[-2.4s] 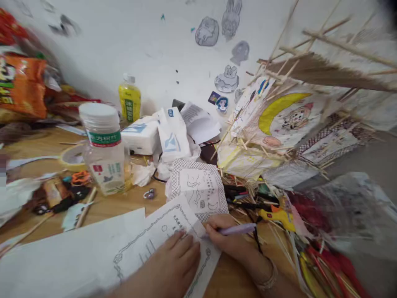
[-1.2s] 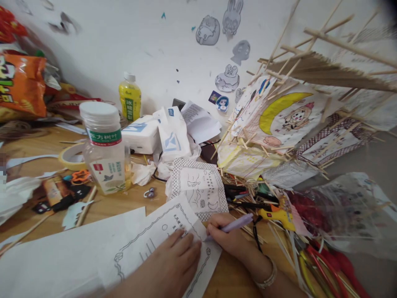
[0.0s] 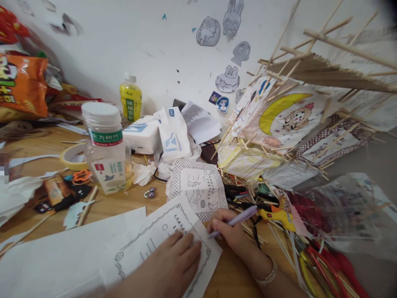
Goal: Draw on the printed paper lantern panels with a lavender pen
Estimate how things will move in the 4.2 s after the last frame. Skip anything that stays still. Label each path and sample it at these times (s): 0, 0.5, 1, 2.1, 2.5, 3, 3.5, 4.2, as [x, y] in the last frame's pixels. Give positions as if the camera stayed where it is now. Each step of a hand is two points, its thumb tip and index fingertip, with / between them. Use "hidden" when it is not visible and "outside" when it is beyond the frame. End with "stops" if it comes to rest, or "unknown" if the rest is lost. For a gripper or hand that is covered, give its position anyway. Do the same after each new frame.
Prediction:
lavender pen: [233, 222] [233, 227] [230, 230] stops
paper panel with sailboat drawing and wavy border: [164, 257] [172, 263] stops
left hand: [199, 273]/[201, 260] [200, 281]/[209, 268] [197, 274]/[204, 261] [199, 278]/[204, 262] [201, 278]/[203, 263] [199, 277]/[201, 259] stops

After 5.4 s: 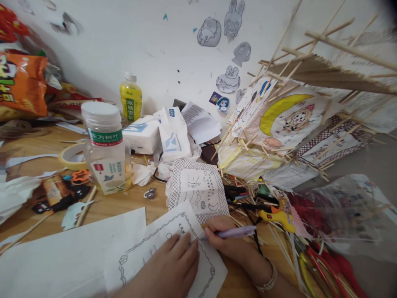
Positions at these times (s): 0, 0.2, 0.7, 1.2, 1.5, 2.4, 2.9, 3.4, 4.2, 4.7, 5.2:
paper panel with sailboat drawing and wavy border: [166, 262] [166, 263] [166, 263] [165, 263] [163, 265] [162, 265] [163, 266] [162, 266] [162, 266] [157, 265] [157, 265]
left hand: [199, 275]/[199, 255] [200, 273]/[201, 255] [197, 278]/[199, 258] [197, 277]/[200, 257] [195, 272]/[198, 252] [196, 272]/[202, 252] [196, 271]/[202, 250] [196, 273]/[202, 252] [198, 274]/[201, 254] [192, 266]/[197, 246] [194, 271]/[199, 247]

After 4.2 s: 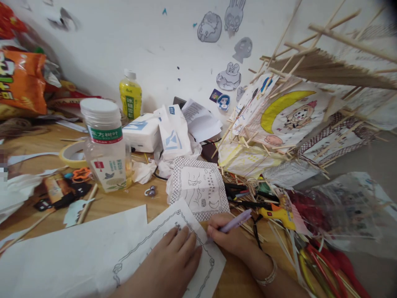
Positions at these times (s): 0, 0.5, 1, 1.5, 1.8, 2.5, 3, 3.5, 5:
lavender pen: [230, 226] [232, 228] [230, 232] [229, 231] [231, 230] [232, 229] [231, 229] [231, 226] [251, 226]
paper panel with sailboat drawing and wavy border: [163, 262] [159, 262] [158, 262] [158, 262] [159, 262] [159, 262] [160, 263] [160, 263] [174, 249]
left hand: [199, 270]/[202, 251] [193, 262]/[198, 243] [195, 267]/[199, 244] [194, 266]/[199, 244] [189, 267]/[200, 245] [192, 266]/[198, 244] [193, 269]/[198, 246] [192, 266]/[197, 245] [171, 193]/[169, 183]
right hand: [209, 228]/[219, 237] [208, 226]/[218, 237] [205, 228]/[216, 238] [205, 229]/[216, 238] [206, 229]/[216, 238] [206, 228]/[215, 239] [207, 230]/[216, 240] [205, 230]/[216, 242] [238, 205]/[219, 204]

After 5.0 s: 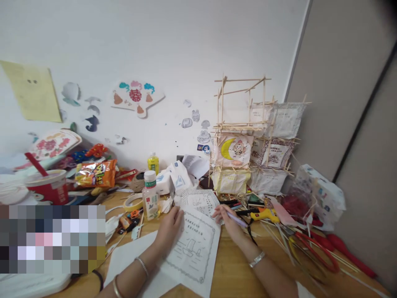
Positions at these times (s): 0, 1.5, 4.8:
paper panel with sailboat drawing and wavy border: [192, 248] [204, 218] [201, 224]
left hand: [185, 213]/[183, 209] [187, 212]/[186, 208] [188, 225]/[194, 219]
right hand: [220, 205]/[214, 212] [224, 207]/[226, 205] unknown

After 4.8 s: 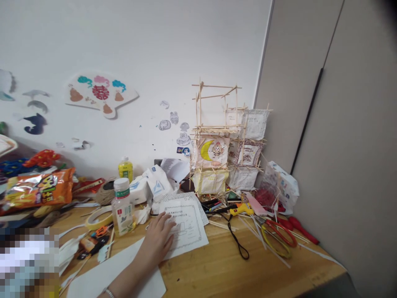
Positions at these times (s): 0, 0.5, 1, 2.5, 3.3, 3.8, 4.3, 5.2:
lavender pen: hidden hidden [233, 283] [220, 228] [208, 231] [204, 242] [208, 250] [216, 249]
paper panel with sailboat drawing and wavy border: [183, 229] [183, 229] [182, 228] hidden [189, 240] [188, 241] [189, 246] [189, 261]
left hand: [168, 232]/[175, 225] [168, 232]/[175, 226] [171, 227]/[169, 218] unknown

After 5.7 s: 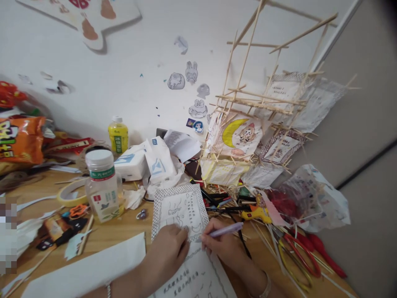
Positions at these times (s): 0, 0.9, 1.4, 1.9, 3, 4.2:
lavender pen: [223, 231] [224, 247] [222, 246] [223, 247] [223, 249] [225, 246]
paper panel with sailboat drawing and wavy border: [194, 283] outside stops
left hand: [187, 242]/[185, 248] [188, 255]/[187, 255] [189, 255]/[187, 253] [188, 251]/[186, 256] stops
right hand: [200, 236]/[207, 241] [203, 243]/[213, 256] [204, 243]/[214, 256] [203, 242]/[212, 258] [202, 243]/[212, 259] [205, 242]/[212, 256]

